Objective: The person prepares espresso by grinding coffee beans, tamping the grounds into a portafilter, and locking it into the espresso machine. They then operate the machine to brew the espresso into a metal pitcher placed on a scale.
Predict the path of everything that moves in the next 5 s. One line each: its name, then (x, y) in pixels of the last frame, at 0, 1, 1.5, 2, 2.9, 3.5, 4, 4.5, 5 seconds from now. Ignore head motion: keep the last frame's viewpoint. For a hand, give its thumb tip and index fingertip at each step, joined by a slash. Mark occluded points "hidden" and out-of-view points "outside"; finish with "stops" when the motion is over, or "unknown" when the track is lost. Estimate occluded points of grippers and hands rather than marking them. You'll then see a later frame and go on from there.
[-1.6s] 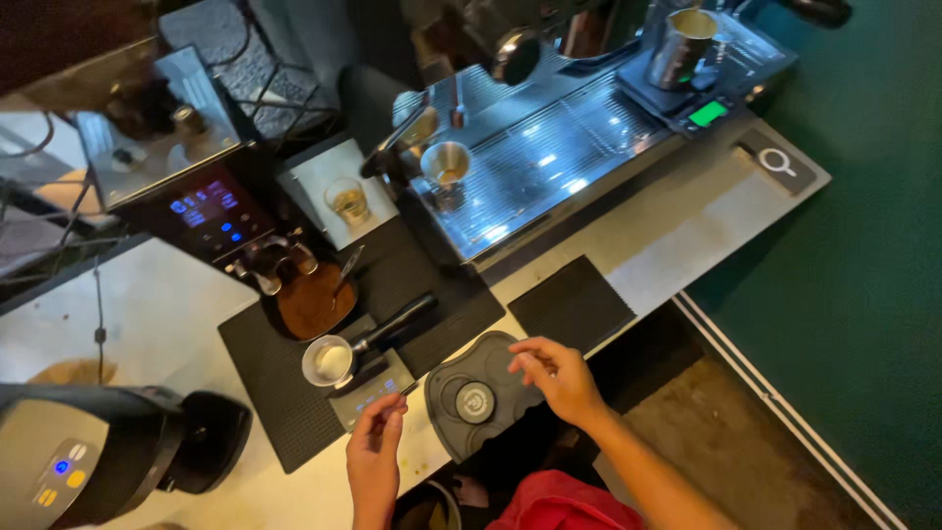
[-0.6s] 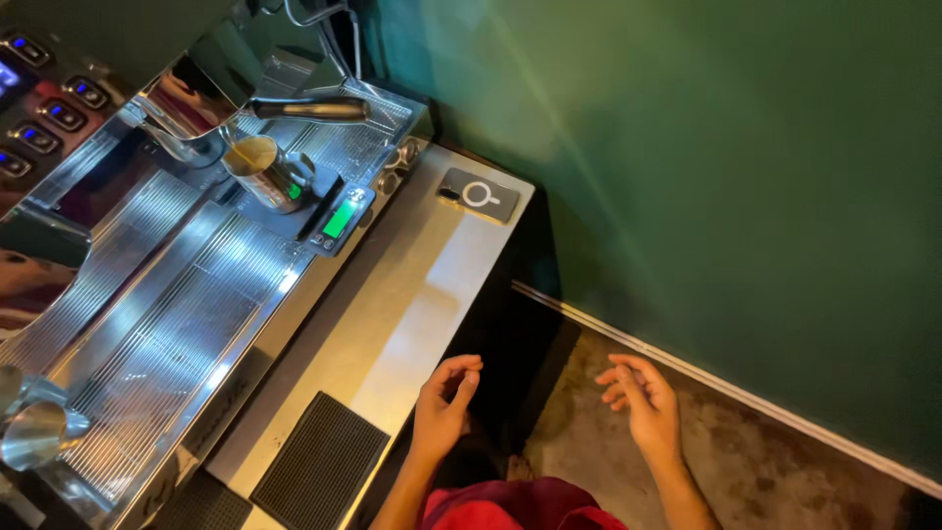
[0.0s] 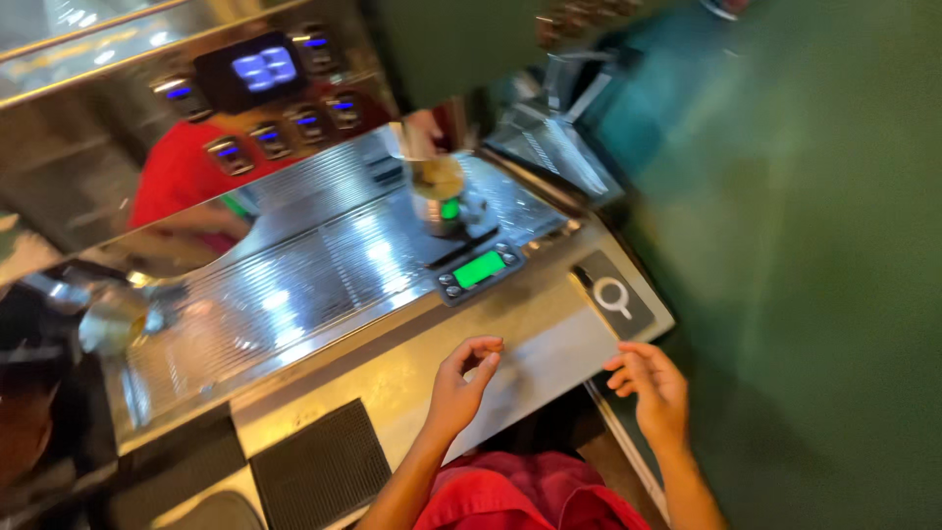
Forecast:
left hand: (496, 356)/(499, 344) (462, 362)/(457, 349) (472, 361)/(469, 348) (473, 359)/(469, 347) (408, 474)/(395, 462) outside outside outside outside
right hand: (631, 356)/(618, 348) (690, 152)/(739, 30) (565, 312)/(551, 318) (561, 309)/(548, 315) (475, 363)/(471, 374) outside outside outside outside

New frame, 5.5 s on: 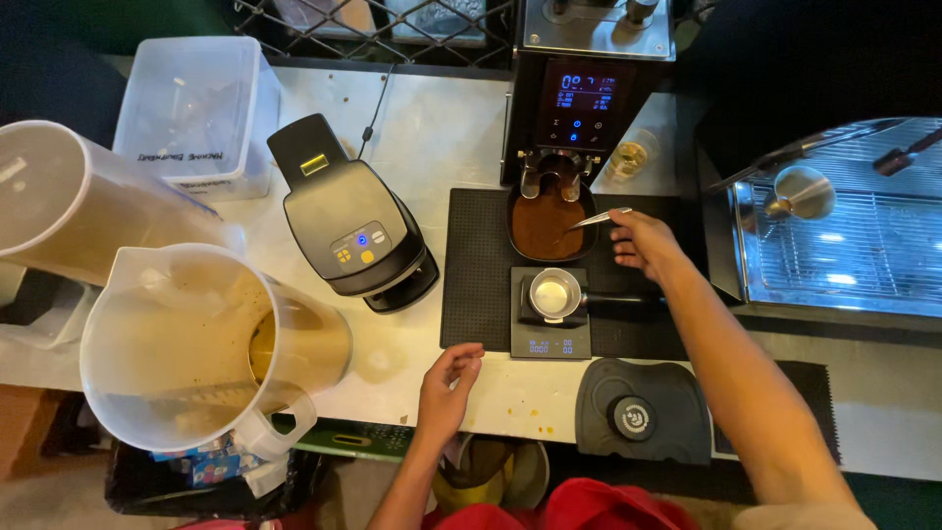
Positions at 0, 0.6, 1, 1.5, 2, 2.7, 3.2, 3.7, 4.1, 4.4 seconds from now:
metal spoon: (595, 219) (586, 221) (581, 222) (560, 221) (595, 217) (609, 255) (636, 228) (594, 230) (618, 258) (622, 293)
right hand: (608, 212)/(612, 220) (599, 227)/(598, 228) (591, 228)/(587, 213) (569, 241)/(556, 227) (594, 210)/(582, 217) (629, 238)/(611, 253) (653, 226)/(637, 238) (607, 216)/(593, 222) (642, 247)/(628, 271) (639, 298)/(625, 294)

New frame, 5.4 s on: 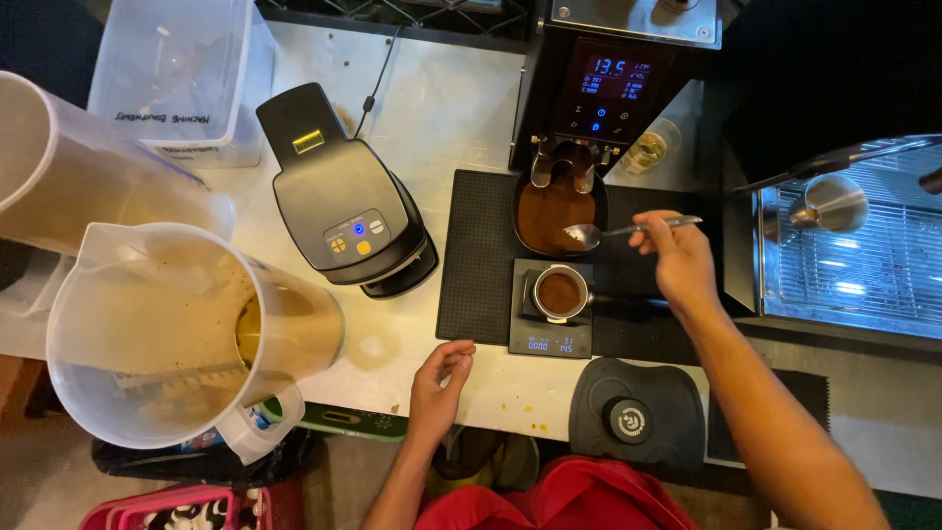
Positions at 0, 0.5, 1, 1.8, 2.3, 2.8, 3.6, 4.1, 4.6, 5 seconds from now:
portafilter with black handle: (601, 297) (601, 297) (601, 297) (601, 297) (634, 334) (675, 510) (658, 492) (674, 508) stops
metal spoon: (630, 230) (661, 265) (632, 282) (602, 210) stops
round black coffee distributor: (629, 420) (629, 420) (629, 420) (629, 420) (629, 420) (629, 420) (629, 420) (623, 411) (691, 487) (684, 479)
metal dosing ring: (559, 291) (559, 291) (559, 291) (559, 291) (593, 304) (675, 458) (691, 469) (672, 414) stops
left hand: (466, 360)/(473, 346) (472, 362)/(475, 346) (466, 362)/(470, 347) (479, 364)/(486, 350) (503, 376)/(507, 358) (594, 474)/(603, 459) (712, 509)/(717, 451) (617, 435)/(636, 394) (684, 514)/(700, 459) (687, 521)/outside
right hand: (655, 220)/(633, 223) (689, 266)/(669, 262) (659, 273)/(639, 278) (612, 280)/(612, 282) (641, 320)/(653, 358) (667, 529)/outside (650, 509)/(646, 524) (664, 522)/outside stops

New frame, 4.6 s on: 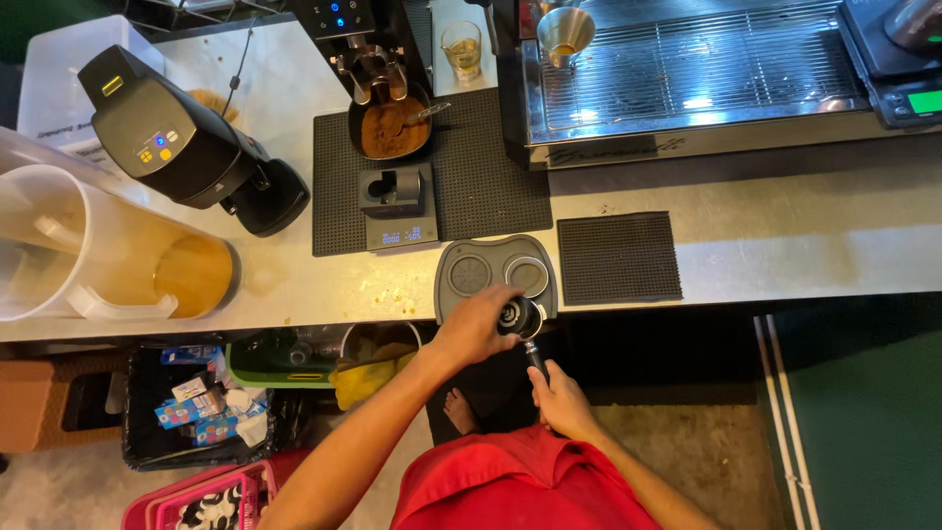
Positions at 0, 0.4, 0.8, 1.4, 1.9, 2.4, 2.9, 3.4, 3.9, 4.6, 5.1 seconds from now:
portafilter with black handle: (533, 352) (536, 355) (537, 355) (537, 350) (523, 279) (305, 248) (235, 200) (243, 204) (230, 205) (538, 297) (867, 434)
round black coffee distributor: (514, 315) (517, 315) (505, 300) (487, 279) (463, 279) stops
left hand: (516, 342)/(522, 292) (525, 350)/(528, 362) (522, 347)/(536, 355) (523, 311)/(538, 275) (468, 304)/(463, 272) (237, 330)/(246, 318) (232, 314)/(239, 306) (220, 309)/(238, 303) (213, 322)/(226, 312) (428, 270)/(438, 257) (743, 333)/(757, 322)
right hand: (532, 368)/(539, 385) (534, 368)/(540, 385) (535, 368)/(540, 384) (541, 367)/(550, 386) (531, 299)/(529, 314) (319, 263)/(335, 275) (238, 221)/(252, 226) (243, 226)/(258, 227) (233, 228)/(250, 230) (533, 318)/(524, 314) (833, 447)/(814, 426)

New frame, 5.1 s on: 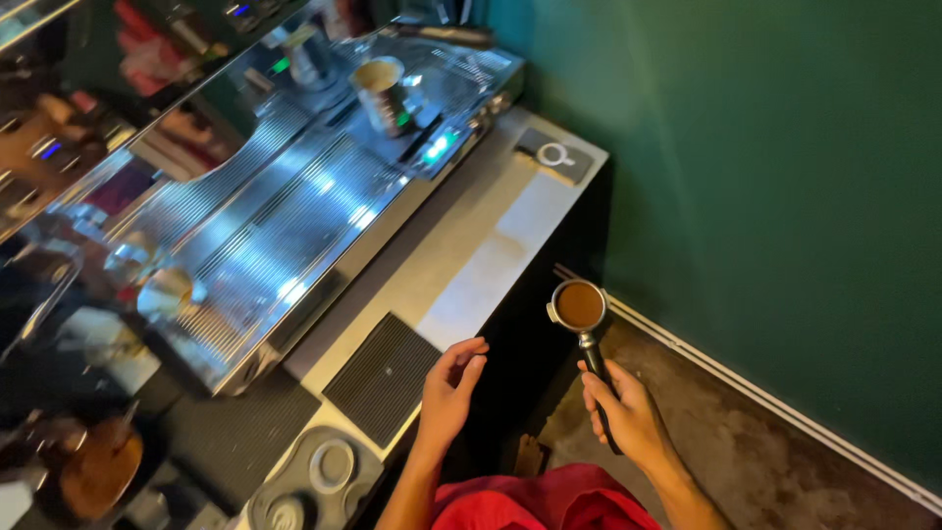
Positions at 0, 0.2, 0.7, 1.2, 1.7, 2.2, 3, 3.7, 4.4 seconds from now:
portafilter with black handle: (590, 350) (593, 311) (453, 237) (258, 209) (245, 209) (279, 142) (287, 148) stops
small steel pitcher: (383, 96) (383, 96) (383, 96) (383, 96) (383, 96) (383, 96) (383, 96) (398, 110) (396, 114)
left hand: (481, 359)/(485, 341) (479, 323)/(483, 310) (373, 296)/(372, 284) (295, 334)/(288, 326) (271, 362)/(261, 354) (283, 337)/(278, 327) (412, 224)/(401, 219) (443, 177)/(399, 173) (443, 180)/(399, 174)
right hand: (588, 375)/(576, 367) (591, 337)/(580, 334) (470, 260)/(461, 264) (276, 247)/(268, 235) (255, 229)/(255, 240) (325, 186)/(292, 153) (459, 117)/(452, 116) (457, 131)/(446, 124) (459, 131)/(444, 123)

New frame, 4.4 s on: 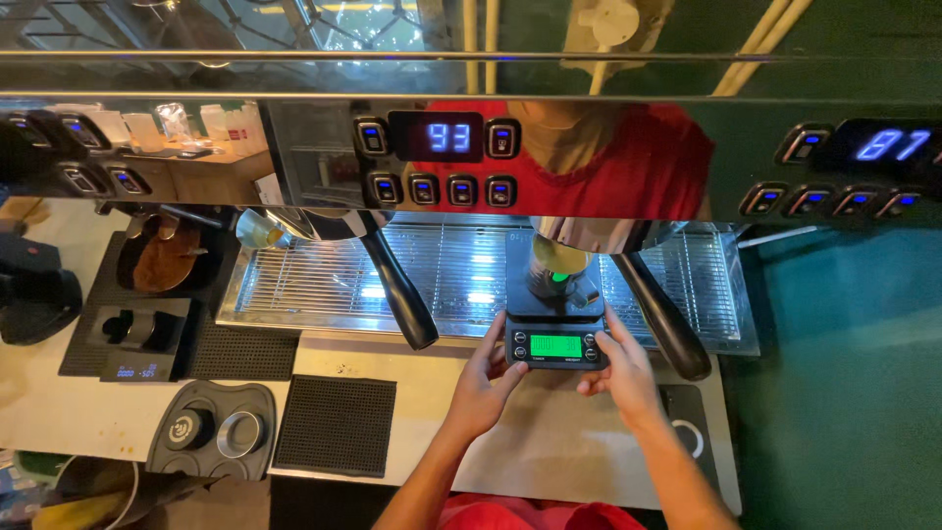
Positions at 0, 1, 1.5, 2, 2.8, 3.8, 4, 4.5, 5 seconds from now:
portafilter with black handle: (636, 272) (636, 272) (636, 272) (636, 272) (636, 272) (521, 250) (534, 262) (517, 231) (545, 277)
black scale with green display: (555, 311) (404, 304) (378, 301) (356, 309) stops
small steel pitcher: (556, 266) (405, 260) (386, 253) (348, 265) stops
left hand: (524, 364)/(502, 311) (361, 360)/(350, 307) (334, 356)/(329, 303) (296, 361)/(297, 336) (326, 389)/(337, 370) (412, 358)/(418, 343) (393, 375)/(398, 357) (401, 368)/(407, 350) (398, 364)/(405, 347)
right hand: (600, 334)/(605, 304) (457, 332)/(466, 303) (433, 333)/(444, 300) (464, 291)/(493, 241) (666, 297)/(688, 291) (497, 255)/(507, 249) (507, 271)/(518, 261) (495, 233)/(509, 224) (512, 298)/(522, 281)

